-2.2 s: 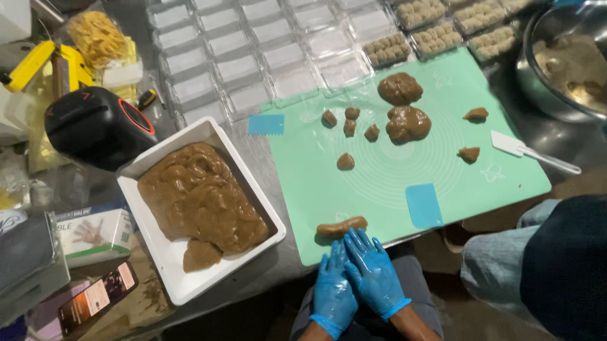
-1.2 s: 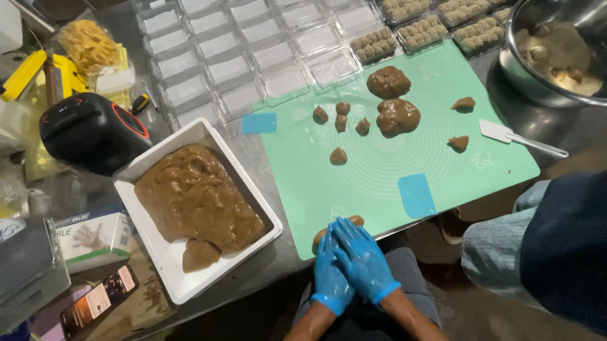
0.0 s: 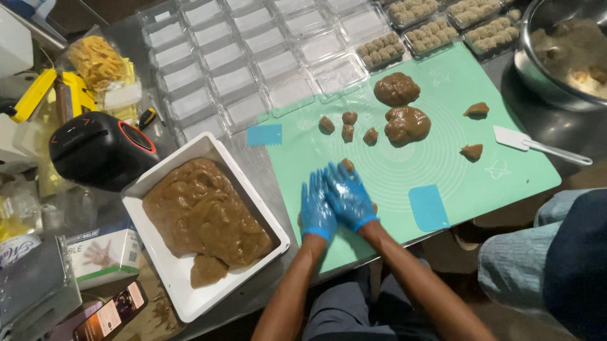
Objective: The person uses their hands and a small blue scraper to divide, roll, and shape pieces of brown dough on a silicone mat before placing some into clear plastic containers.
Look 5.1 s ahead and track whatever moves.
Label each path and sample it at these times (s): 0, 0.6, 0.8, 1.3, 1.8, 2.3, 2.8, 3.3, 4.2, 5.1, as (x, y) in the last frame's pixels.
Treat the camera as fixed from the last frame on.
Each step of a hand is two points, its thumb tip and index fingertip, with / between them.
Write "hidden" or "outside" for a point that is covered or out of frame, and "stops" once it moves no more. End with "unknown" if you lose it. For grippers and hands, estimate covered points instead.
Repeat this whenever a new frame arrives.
brown dough log: (338, 214) (352, 239) (363, 226) (351, 206) (354, 228) (351, 209) (357, 232) (356, 196) (361, 234) (350, 255)
blue rounded plastic scraper: (428, 207) (428, 207) (428, 207) (428, 207) (428, 207) (428, 207) (428, 207) (428, 207) (425, 205) (397, 240)
left hand: (329, 203)/(326, 177) (334, 242)/(329, 232) (337, 238)/(334, 230) (342, 201)/(337, 176) (344, 261)/(335, 233) (345, 192)/(333, 169) (353, 262)/(342, 235) (330, 171)/(316, 153) (331, 256)/(315, 230) (335, 257)/(327, 241)
right hand: (326, 196)/(327, 172) (373, 243)/(372, 233) (393, 222)/(392, 220) (339, 198)/(341, 172) (373, 242)/(370, 218) (348, 185)/(358, 159) (369, 250)/(368, 223) (372, 163)/(378, 141) (407, 219)/(446, 206) (403, 242)/(410, 241)

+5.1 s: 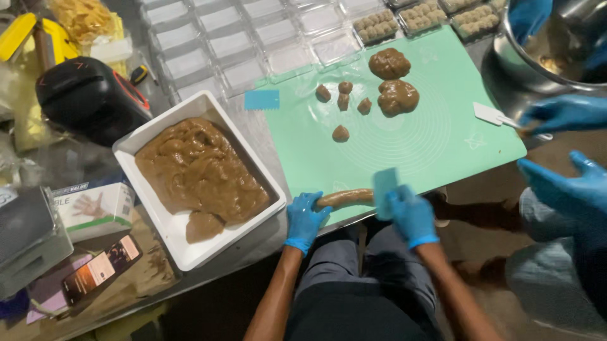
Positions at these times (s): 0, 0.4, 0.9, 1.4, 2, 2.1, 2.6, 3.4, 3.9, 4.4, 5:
brown dough log: (349, 197) (346, 195) (344, 186) (344, 186) (354, 185) (364, 188) (370, 190) hidden hidden hidden hidden
blue rounded plastic scraper: (386, 192) (332, 196) (350, 188) (344, 160) (361, 163) (371, 147) (379, 184) (433, 161) (386, 129) (393, 121) (414, 130)
small brown dough piece: hidden hidden hidden hidden hidden (343, 169) (334, 160) stops
left hand: (329, 209)/(321, 195) (326, 205)/(323, 201) (325, 193)/(308, 173) (333, 190)/(330, 187) (352, 185)/(349, 183) (344, 171)/(342, 169) (367, 195)/(366, 191) (361, 152)/(357, 154) (370, 142)/(373, 145) (360, 122)/(359, 128) (370, 125)/(365, 131)
right hand: (390, 194)/(396, 195) (334, 200)/(340, 200) (354, 192)/(363, 193) (345, 165)/(352, 163) (361, 167)/(368, 169) (371, 155)/(376, 158) (378, 192)/(382, 197) (430, 165)/(435, 170) (387, 142)/(390, 143) (393, 131)/(394, 130) (413, 139)/(415, 141)

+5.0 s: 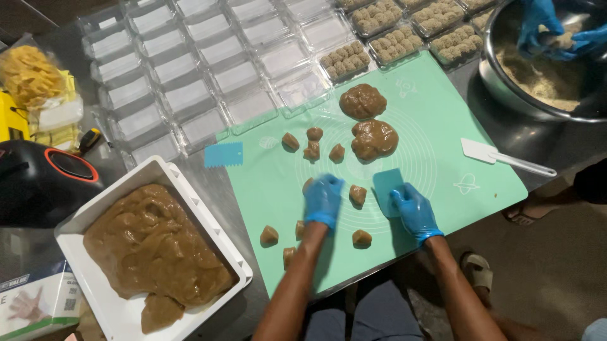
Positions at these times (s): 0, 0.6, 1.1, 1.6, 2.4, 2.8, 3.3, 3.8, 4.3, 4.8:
blue rounded plastic scraper: (389, 191) (357, 192) (348, 185) (351, 182) (430, 204) stops
large brown dough lump: (374, 139) (374, 139) (374, 139) (374, 139) (374, 139) (374, 139) (374, 139) (374, 139) (374, 139) (382, 127)
small pointed dough piece: (269, 236) (269, 236) (269, 236) (269, 236) (269, 236) (269, 236) (269, 236) (261, 238) (357, 199) (419, 130)
small brown dough piece: (289, 257) (289, 257) (289, 257) (289, 257) (289, 257) (289, 257) (289, 257) (282, 260) (389, 193) (445, 126)
small brown dough piece: (301, 229) (301, 229) (301, 229) (301, 229) (305, 225) (307, 222) (346, 195) (384, 169) stops
small pointed dough piece: (361, 239) (361, 239) (361, 239) (361, 239) (361, 239) (360, 237) (411, 164) (409, 171) stops
left hand: (343, 178)/(339, 184) (351, 202)/(348, 202) (333, 158)/(333, 162) (296, 169)/(295, 168) (336, 173)/(331, 178) (312, 222)/(304, 216) (395, 158)/(389, 160) (267, 236)/(253, 226) (357, 192)/(355, 193) (389, 119)/(369, 115)
right hand: (393, 192)/(397, 191) (365, 199)/(370, 199) (358, 196)/(359, 195) (360, 190)/(362, 191) (428, 201)/(437, 207) (354, 242)/(359, 227) (404, 164)/(410, 161) (282, 270)/(282, 247) (389, 198)/(389, 193) (435, 179)/(452, 170)

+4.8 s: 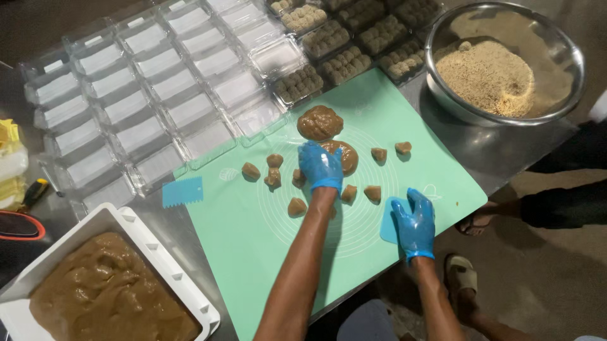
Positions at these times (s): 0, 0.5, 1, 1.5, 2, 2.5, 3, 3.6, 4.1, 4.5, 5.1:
large brown dough lump: (338, 157) (348, 160) (266, 291) (273, 276) (281, 278) (270, 278) (280, 288) (282, 279) (289, 270) (285, 267) (284, 269)
left hand: (344, 150)/(324, 147) (350, 158)/(346, 158) (254, 280)/(241, 282) (250, 264)/(250, 269) (267, 266)/(272, 275) (245, 264)/(246, 268) (251, 266)/(242, 272) (248, 264)/(251, 273) (255, 275)/(258, 279) (264, 264)/(264, 261) (269, 259)/(272, 265)
right hand: (395, 206)/(411, 194) (386, 203)/(400, 191) (317, 271)/(316, 265) (303, 259)/(298, 259) (295, 258)/(287, 256) (305, 248)/(300, 252) (307, 251)/(306, 263) (307, 252)/(307, 255) (313, 249)/(311, 250) (309, 250)/(306, 247) (291, 244)/(283, 245)

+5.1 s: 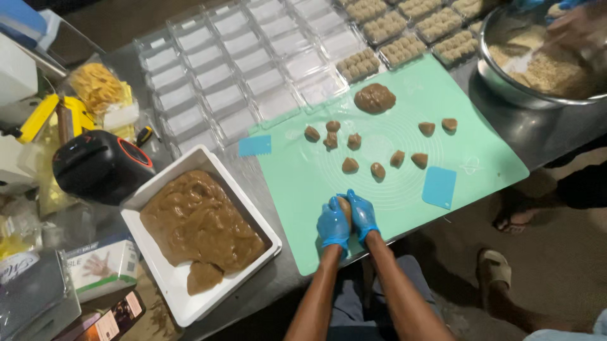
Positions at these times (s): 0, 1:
right hand: (350, 191)/(342, 194) (364, 197)/(357, 196)

